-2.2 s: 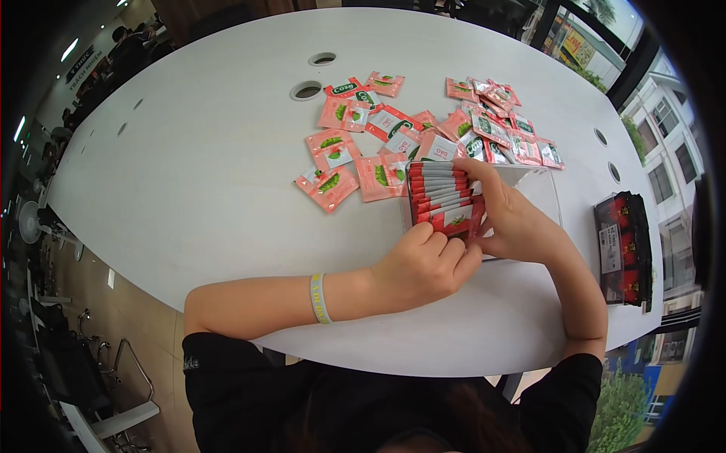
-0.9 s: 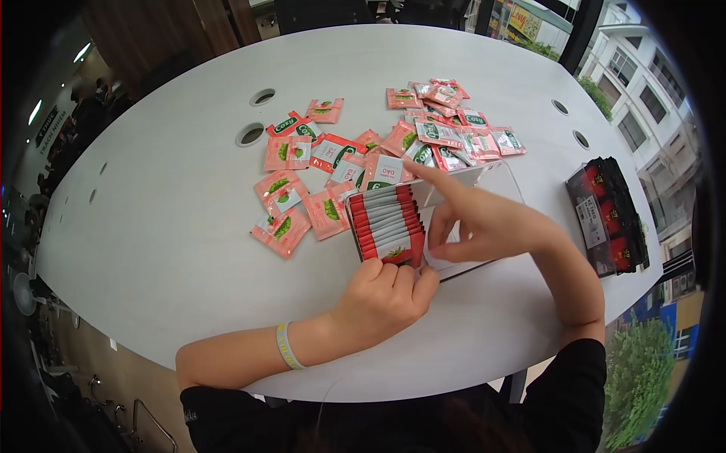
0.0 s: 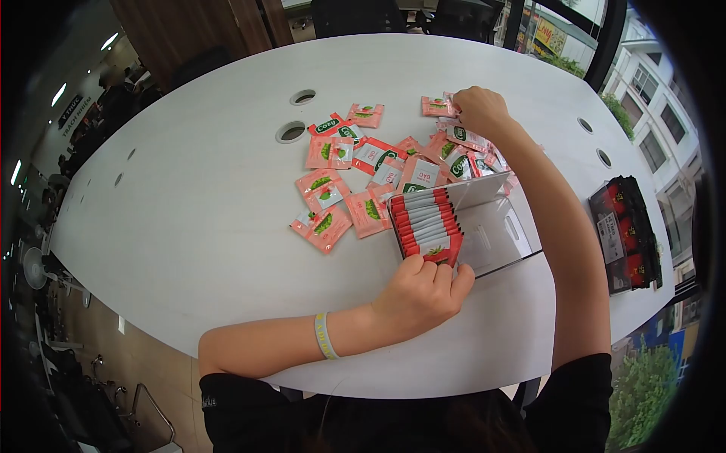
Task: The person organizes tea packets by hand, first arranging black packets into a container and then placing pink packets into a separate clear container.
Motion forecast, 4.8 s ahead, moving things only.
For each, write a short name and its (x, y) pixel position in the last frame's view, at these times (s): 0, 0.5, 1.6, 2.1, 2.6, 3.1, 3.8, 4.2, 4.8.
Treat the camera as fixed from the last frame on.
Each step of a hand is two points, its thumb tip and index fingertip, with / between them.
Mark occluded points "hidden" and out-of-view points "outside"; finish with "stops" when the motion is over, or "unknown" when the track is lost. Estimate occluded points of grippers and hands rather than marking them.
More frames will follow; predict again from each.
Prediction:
red strawberry tea packet: (463, 111) (487, 130) (514, 169) (492, 192) (476, 239) (436, 250) (438, 250) (437, 250) (433, 246)
red strawberry tea packet: (378, 157) (378, 157) (378, 157) (378, 157) (378, 157) (378, 157) (378, 157) (373, 155) (490, 141)
left hand: (451, 280)/(448, 276) (450, 281)/(448, 275) (448, 283)/(448, 275) (446, 282)/(454, 263) (441, 276)/(458, 260) (441, 278)/(442, 278) (438, 280)/(440, 283) (438, 278)/(440, 279) (433, 273)/(432, 284)
right hand: (469, 118)/(464, 110) (510, 143)/(504, 127) (529, 187)/(519, 165) (495, 213)/(506, 150) (502, 239)/(467, 201) (458, 254)/(406, 199) (380, 146)/(377, 125) (382, 166)/(383, 140) (498, 159)/(485, 116)

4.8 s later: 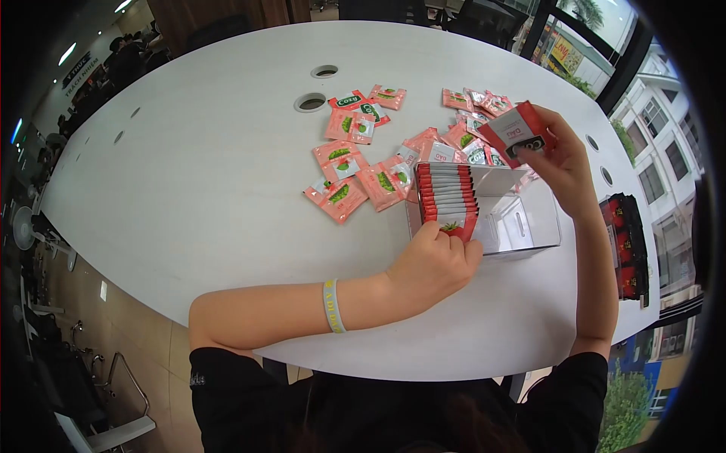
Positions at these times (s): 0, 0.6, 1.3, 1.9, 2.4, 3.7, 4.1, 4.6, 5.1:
clear plastic container: (485, 212) (485, 210) (485, 209) (487, 207) (487, 206) (476, 204) (466, 201) (481, 207) (489, 206)
red strawberry tea packet: (451, 226) (449, 220) (449, 214) (445, 211) hidden hidden hidden hidden hidden
red strawberry tea packet: (517, 135) (504, 147) (512, 145) (516, 145) (469, 206) (449, 215) (452, 215) stops
red strawberry tea packet: (372, 112) (372, 112) (372, 112) (372, 112) (372, 112) (372, 112) (376, 114) (444, 120) (499, 175)
left hand: (447, 253)/(448, 263) (452, 257)/(448, 253) (454, 252)/(453, 248) (455, 254)/(453, 240) (453, 247)/(449, 239) (451, 245)/(446, 246) (450, 236)/(445, 248) (457, 249)/(451, 243) (464, 253)/(457, 243)
right hand: (521, 153)/(516, 111) (513, 162)/(523, 115) (520, 158)/(529, 119) (521, 159)/(526, 141) (482, 212)/(474, 190) (383, 98)/(361, 85) (386, 134)/(361, 105) (464, 112)/(447, 109) (528, 198)/(513, 174)

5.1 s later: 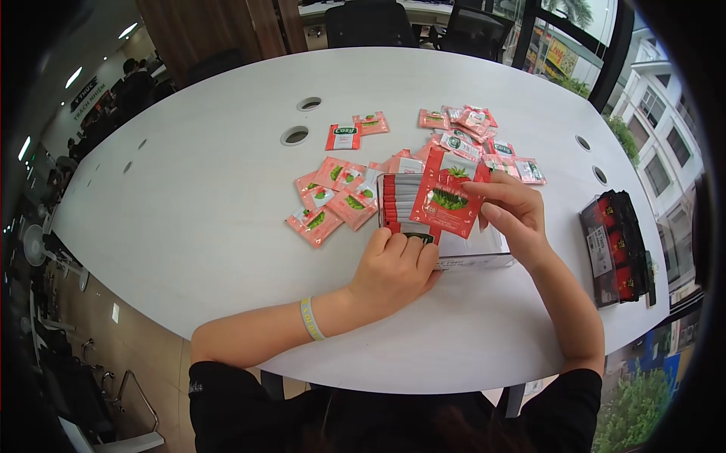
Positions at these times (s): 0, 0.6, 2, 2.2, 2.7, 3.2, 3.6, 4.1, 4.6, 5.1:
clear plastic container: (451, 222) (454, 221) (448, 220) (433, 221) (430, 217) (448, 224) (447, 219) (448, 219) (449, 216) (444, 221)
red strawberry tea packet: (450, 191) (436, 223) (416, 233) (415, 233) (411, 229) (412, 229) hidden hidden hidden hidden
red strawberry tea packet: (344, 137) (344, 137) (344, 137) (344, 137) (336, 146) (384, 162) (428, 216) (413, 226) (428, 235) (422, 247)
left hand: (432, 269)/(418, 260) (428, 267)/(416, 258) (417, 270)/(411, 267) (412, 262)/(411, 265) (415, 258)/(412, 263) (421, 264)/(414, 258) (420, 262)/(419, 253) (422, 265)/(446, 256) (427, 254)/(444, 228) (427, 265)/(429, 197)
right hand: (482, 210)/(464, 188) (449, 240)/(435, 195) (371, 136)/(373, 115) (330, 136)/(339, 121) (329, 151)/(332, 131) (417, 182)/(396, 93) (447, 236)/(417, 163) (443, 238)/(428, 144) (447, 242)/(444, 237) (452, 223)/(437, 210)

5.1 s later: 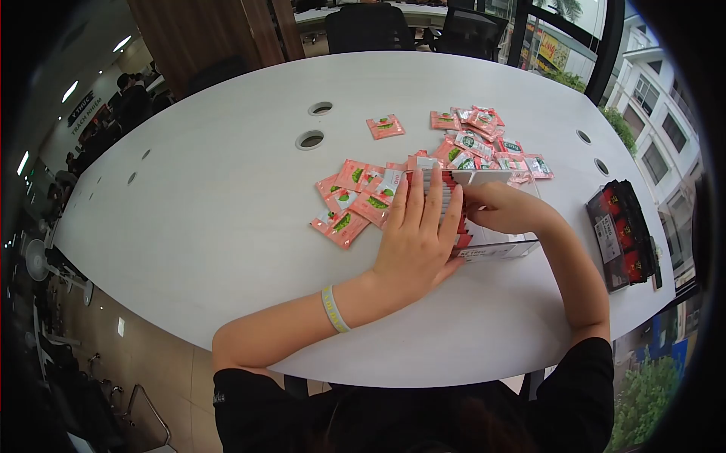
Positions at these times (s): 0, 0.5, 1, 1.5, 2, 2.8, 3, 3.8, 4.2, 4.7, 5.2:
clear plastic container: (472, 215) (470, 212) (476, 221) (473, 219) (473, 221) (464, 224) (459, 229) (470, 230) (469, 227) (477, 231) (469, 229)
red strawberry tea packet: (458, 240) (449, 237) (447, 243) (450, 246) (448, 242) (432, 236) hidden hidden hidden hidden hidden
red strawberry tea packet: hidden hidden hidden hidden (492, 158) (472, 240) (443, 243) (433, 248) (430, 246) (434, 257) (430, 254)
left hand: (456, 259)/(459, 193) (456, 260)/(449, 183) (454, 262)/(447, 187) (454, 261)/(451, 194) (467, 262)/(446, 189) (422, 245)/(434, 172) (413, 247)/(432, 176) (422, 257)/(438, 183) (414, 255)/(434, 185) (422, 276)/(441, 188) (417, 258)/(458, 217)
right hand: (476, 218)/(460, 206) (466, 233)/(450, 211) (488, 197)/(464, 167) (488, 151)/(470, 135) (498, 160)/(494, 156) (486, 242)/(483, 233) (460, 246)/(459, 234) (492, 173)/(486, 157) (481, 175)/(477, 158) (490, 179)/(491, 157) (494, 179)/(499, 165)

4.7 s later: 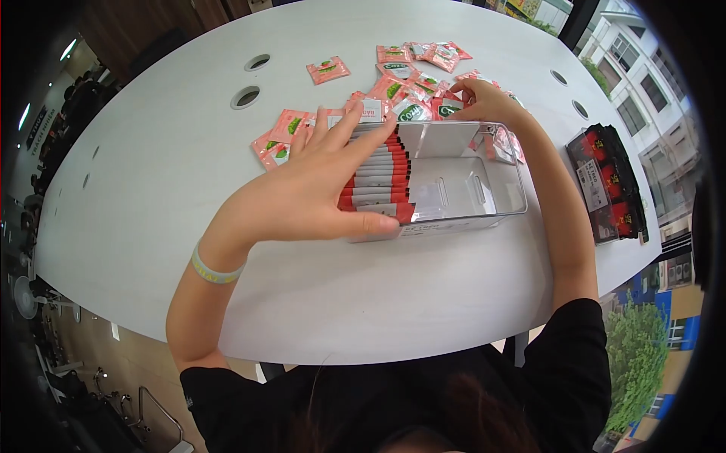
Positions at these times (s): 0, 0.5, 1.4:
clear plastic container: (437, 179) (425, 176) (421, 180)
red strawberry tea packet: (383, 214) (378, 212) (368, 207)
left hand: (371, 239)/(386, 129) (362, 218)/(409, 163) (367, 215)/(341, 121)
right hand: (453, 117)/(453, 93) (458, 117)/(463, 101) (494, 87)/(481, 89)

